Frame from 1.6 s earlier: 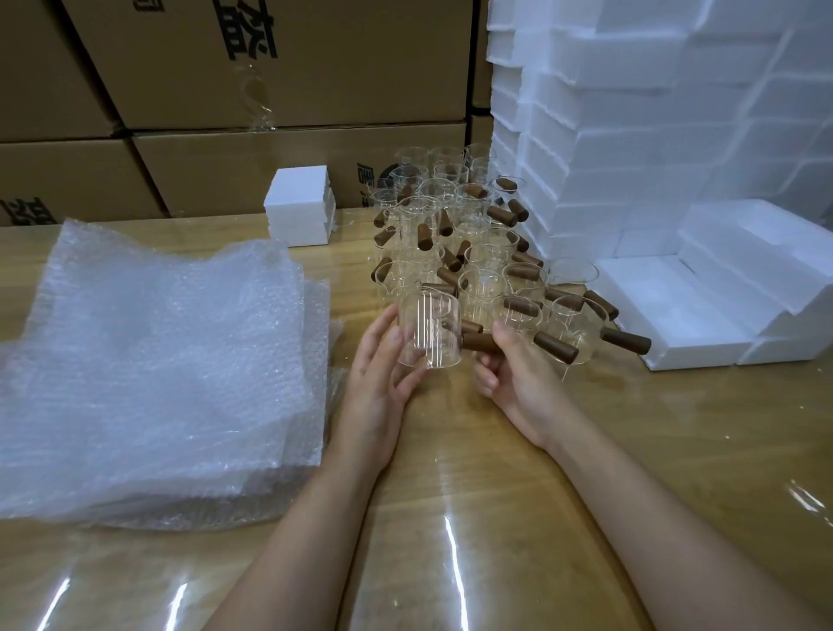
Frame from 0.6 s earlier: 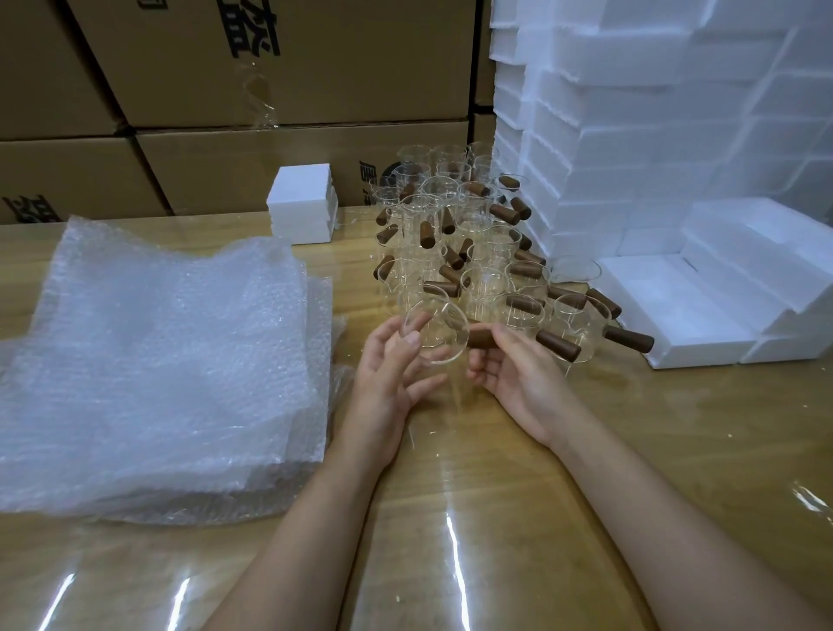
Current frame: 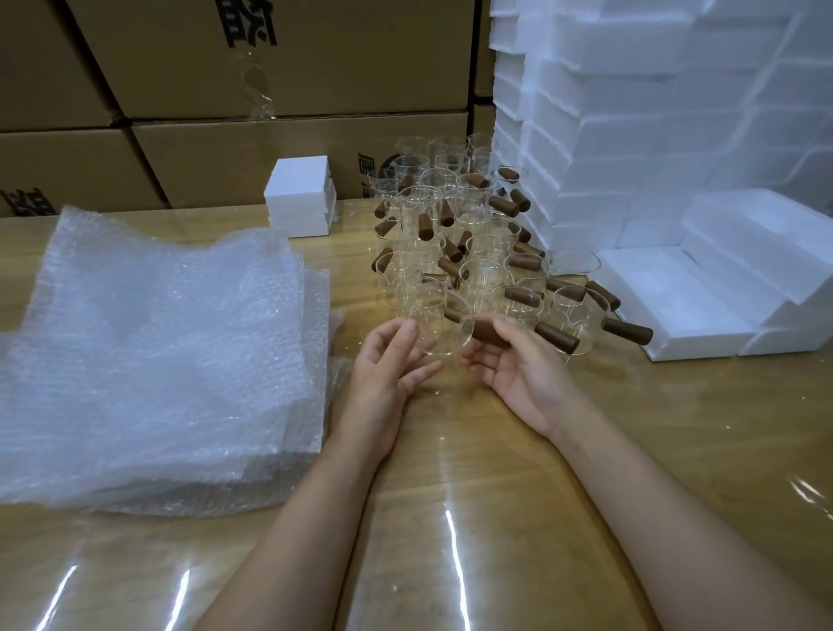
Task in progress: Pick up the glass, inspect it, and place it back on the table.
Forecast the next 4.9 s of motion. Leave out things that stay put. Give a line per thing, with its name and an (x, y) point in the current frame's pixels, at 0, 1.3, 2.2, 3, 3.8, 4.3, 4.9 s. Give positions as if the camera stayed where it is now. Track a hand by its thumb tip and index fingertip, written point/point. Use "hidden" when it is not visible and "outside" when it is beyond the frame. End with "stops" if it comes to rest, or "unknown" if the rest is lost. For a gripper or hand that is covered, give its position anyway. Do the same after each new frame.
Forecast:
clear glass cup with wooden handle: (439, 325) (426, 344) (441, 353) (426, 342) stops
left hand: (414, 325)/(416, 320) (474, 369)/(420, 323) (462, 375)/(449, 338) (467, 361)/(423, 311) (451, 355)/(430, 317) (467, 361)/(419, 311) (446, 348)/(417, 315)
right hand: (489, 322)/(465, 320) (472, 335)/(443, 321) (432, 366)/(416, 327) (464, 334)/(442, 313) (431, 367)/(407, 338) (463, 334)/(444, 301) (424, 376)/(401, 343)

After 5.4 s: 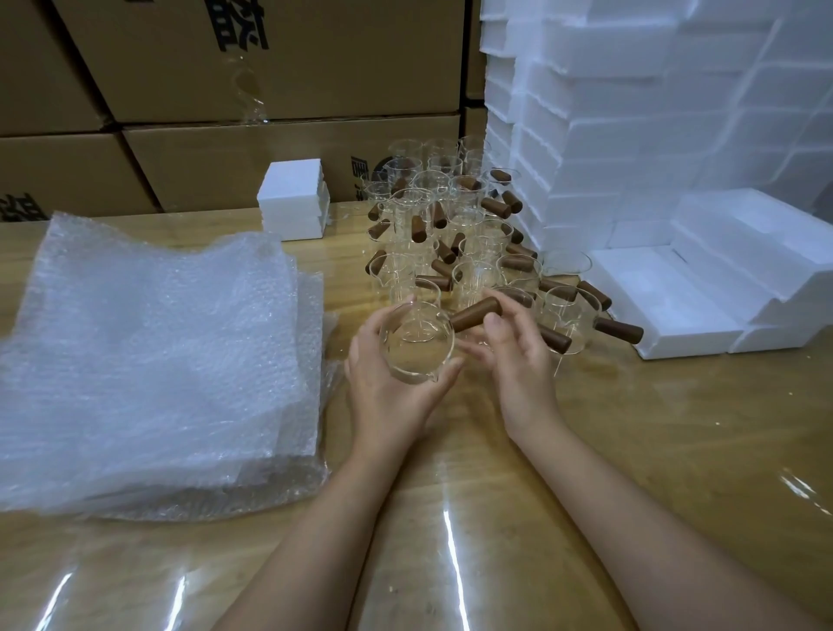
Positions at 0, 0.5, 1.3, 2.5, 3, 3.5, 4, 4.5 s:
clear glass cup with wooden handle: (419, 342) (436, 346) (442, 344) (409, 340) (418, 339) (417, 357) (447, 341) (412, 322)
left hand: (465, 354)/(405, 295) (465, 357)/(423, 292) (464, 369)/(421, 305) (441, 353)/(389, 302) (429, 337)/(430, 323) (399, 321)/(457, 355) (433, 329)/(447, 335) (451, 353)/(392, 307)
right hand: (480, 317)/(473, 301) (467, 317)/(415, 348) (476, 314)/(422, 315) (446, 339)/(430, 317) (424, 356)/(431, 304) (410, 386)/(418, 311) (415, 366)/(446, 302) (446, 357)/(434, 311)

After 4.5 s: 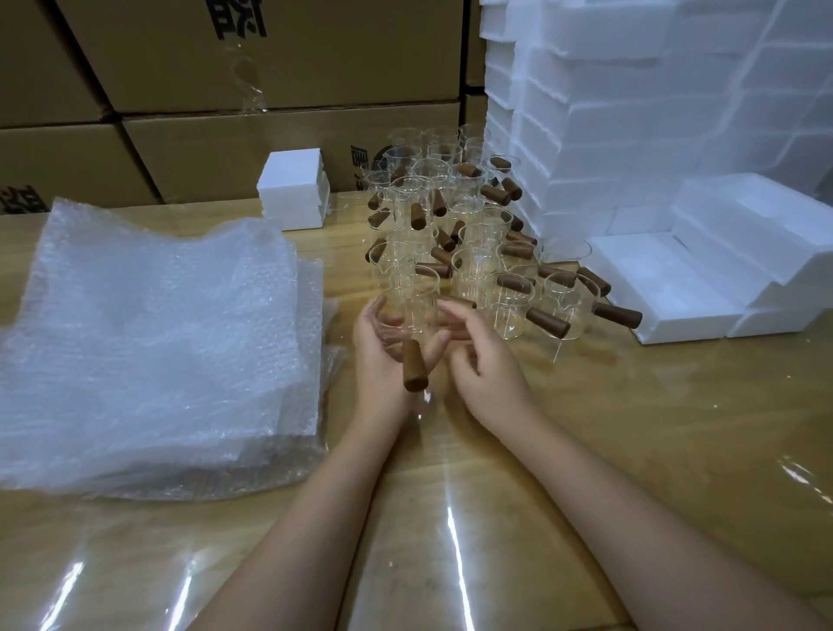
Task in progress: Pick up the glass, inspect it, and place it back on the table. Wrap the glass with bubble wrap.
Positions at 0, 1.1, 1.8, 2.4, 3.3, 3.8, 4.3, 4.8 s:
clear glass cup with wooden handle: (411, 306) (441, 354) (442, 353) (442, 353) (442, 353) (442, 353) hidden hidden
bubble wrap pouch: (168, 319) (168, 319) (165, 306) (428, 218) (488, 271) (434, 230) (419, 268) (421, 282)
left hand: (450, 338)/(392, 293) (460, 373)/(413, 326) (199, 300)/(219, 320) (391, 293)/(420, 295) (459, 287)/(457, 290) (409, 222)/(434, 245) (400, 231)/(407, 259) (408, 251)/(404, 268)
right hand: (446, 342)/(433, 296) (481, 348)/(458, 333) (485, 334)/(474, 306) (524, 192)/(450, 243) (502, 205)/(492, 210) (416, 245)/(393, 222) (416, 253)/(393, 248) (418, 252)/(417, 258)

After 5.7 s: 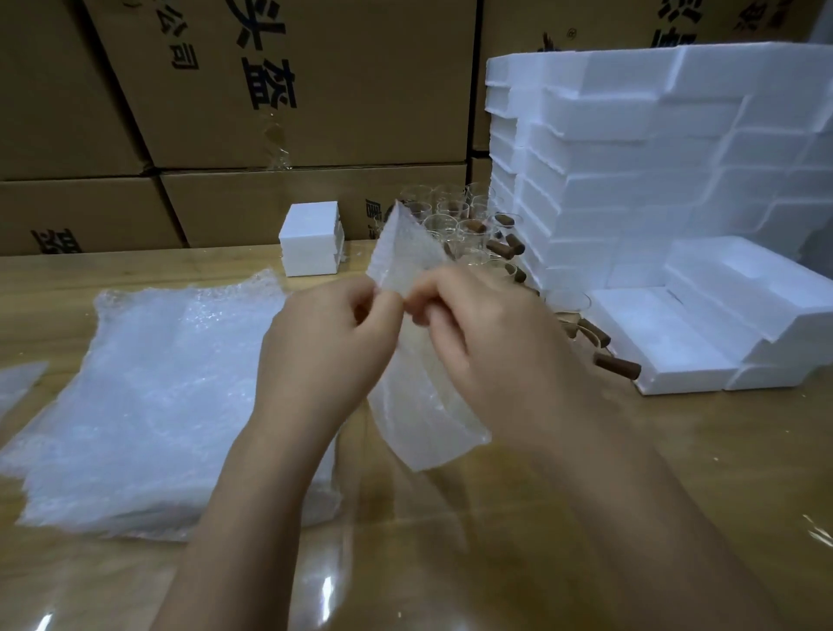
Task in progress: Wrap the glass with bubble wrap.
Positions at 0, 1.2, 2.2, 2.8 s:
bubble wrap pouch: (422, 345) (475, 342) (425, 359) (425, 352)
left hand: (381, 298)/(383, 335) (437, 314)/(434, 316) (333, 270)/(337, 277) (343, 284)/(346, 290)
right hand: (433, 305)/(407, 298) (416, 373)/(376, 355) (498, 391)/(493, 398) (604, 224)/(608, 244)

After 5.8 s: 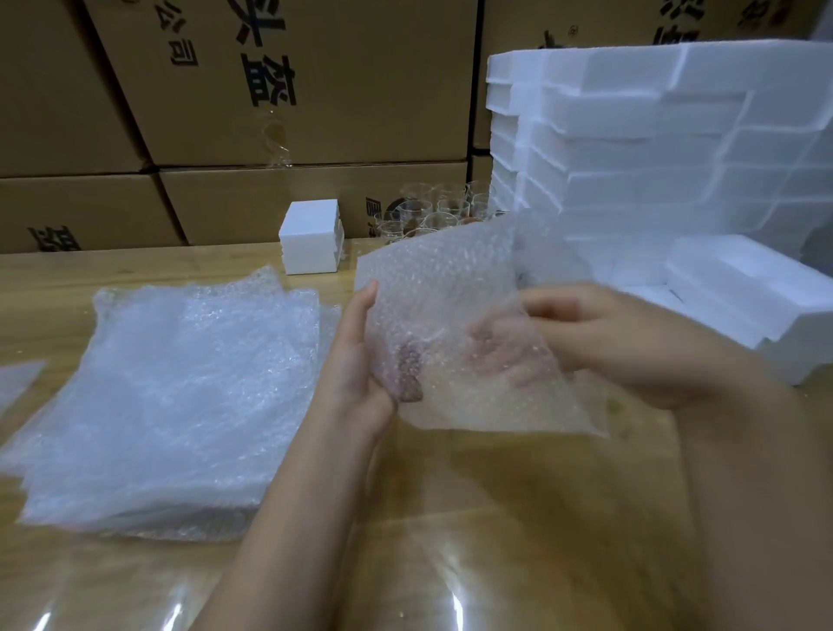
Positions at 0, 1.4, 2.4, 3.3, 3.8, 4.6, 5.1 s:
clear glass cup with wooden handle: (419, 336) (474, 343) (451, 318) (438, 326) (472, 319) (453, 307) (448, 308)
bubble wrap pouch: (469, 332) (517, 425) (477, 327) (438, 342) (477, 339) (453, 317) (450, 305)
left hand: (387, 283)/(417, 285) (487, 328)/(475, 290) (440, 296)/(435, 275) (441, 323)/(434, 286) (486, 336)/(469, 267) (450, 328)/(452, 257) (436, 325)/(430, 272)
right hand: (479, 338)/(466, 351) (478, 311)/(480, 255) (458, 293)/(478, 267) (434, 357)/(419, 295) (489, 288)/(491, 285) (453, 289)/(450, 295) (445, 303)/(457, 273)

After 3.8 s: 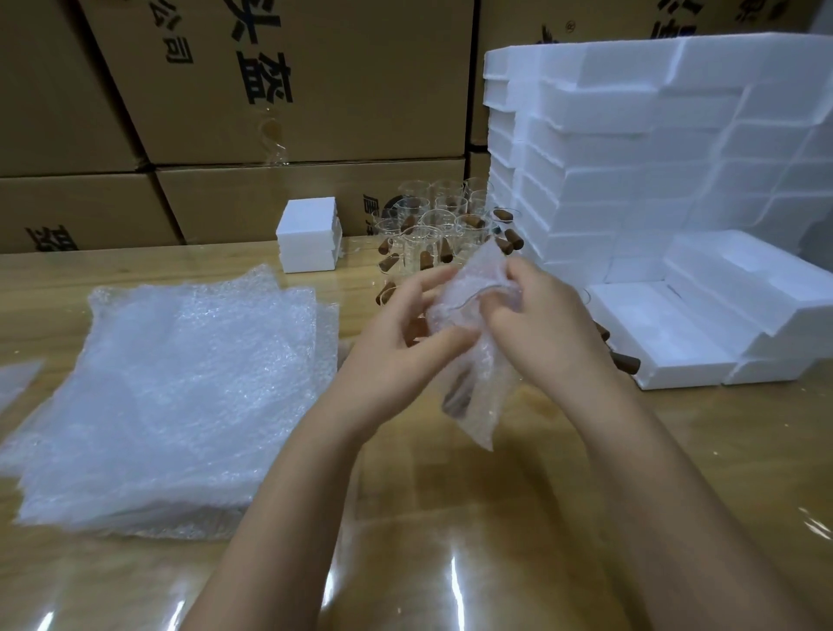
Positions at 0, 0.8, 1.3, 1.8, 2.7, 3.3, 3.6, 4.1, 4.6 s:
clear glass cup with wooden handle: (469, 316) (449, 304) (445, 305) (444, 303) (442, 307) (447, 312) (452, 316) (442, 315) (473, 347)
bubble wrap pouch: (474, 336) (449, 314) (446, 302) (444, 300) (442, 310) (447, 315) (452, 317) (442, 317) (476, 349)
left hand: (482, 332)/(465, 263) (446, 324)/(448, 254) (433, 322)/(426, 269) (422, 324)/(423, 339) (434, 322)/(419, 267) (430, 325)/(428, 285) (432, 339)/(430, 282) (414, 329)/(425, 295) (504, 397)/(485, 288)
right hand: (485, 285)/(487, 282) (450, 286)/(447, 292) (442, 300)/(453, 270) (460, 322)/(440, 255) (449, 315)/(455, 286) (453, 317)/(465, 297) (451, 326)/(471, 291) (438, 321)/(462, 288) (450, 339)/(474, 367)

